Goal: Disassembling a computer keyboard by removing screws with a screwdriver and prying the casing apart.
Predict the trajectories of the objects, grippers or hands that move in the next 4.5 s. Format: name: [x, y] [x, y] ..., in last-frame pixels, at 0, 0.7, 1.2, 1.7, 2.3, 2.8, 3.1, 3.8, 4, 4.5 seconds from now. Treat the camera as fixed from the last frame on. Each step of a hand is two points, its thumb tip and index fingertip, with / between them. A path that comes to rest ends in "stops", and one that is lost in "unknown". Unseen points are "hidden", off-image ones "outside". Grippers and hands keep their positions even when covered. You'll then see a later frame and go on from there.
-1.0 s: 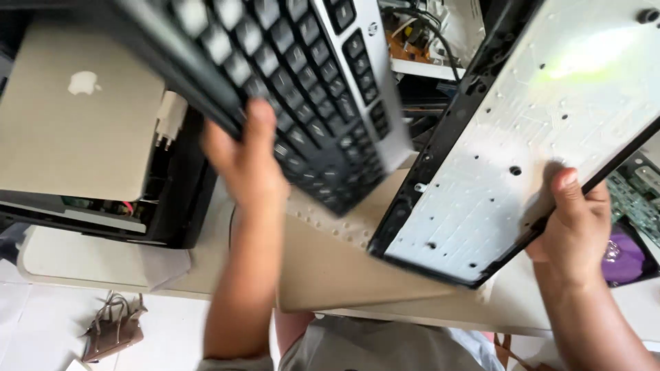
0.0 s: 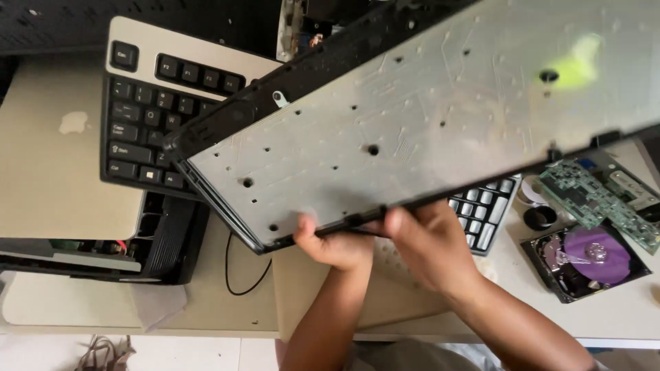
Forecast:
keyboard top shell with black keys: [180, 108] [220, 143] [227, 148] [205, 139] [106, 116] [32, 152] [41, 200] [206, 190] [239, 191] [252, 214]
keyboard bottom casing with membrane: [433, 118] [466, 156] [475, 161] [462, 164] [344, 147] [302, 209] [280, 232] [364, 236] [377, 239] [387, 249]
white rubber dome sheet: [397, 258] [397, 258] [397, 258] [397, 258] [397, 258] [453, 132] [479, 73] [395, 102] [405, 128] [396, 159]
orange and black screwdriver: hidden [477, 269] [634, 253] hidden hidden hidden hidden [439, 209] [433, 228] [426, 232]
left hand: [304, 211]/[321, 174] [302, 214]/[316, 179] [329, 205]/[315, 177] [308, 211]/[309, 176] [314, 193]/[328, 167] [228, 266]/[235, 221] [248, 285]/[262, 245] [345, 268]/[355, 252] [356, 267]/[367, 243] [341, 290]/[337, 302]
right hand: [389, 208]/[395, 191] [474, 250]/[462, 279] [656, 239]/[645, 267] outside [453, 265]/[455, 267] [499, 184]/[466, 170] [529, 19]/[534, 10] [450, 241]/[434, 227] [448, 251]/[428, 240] [453, 252]/[424, 241]

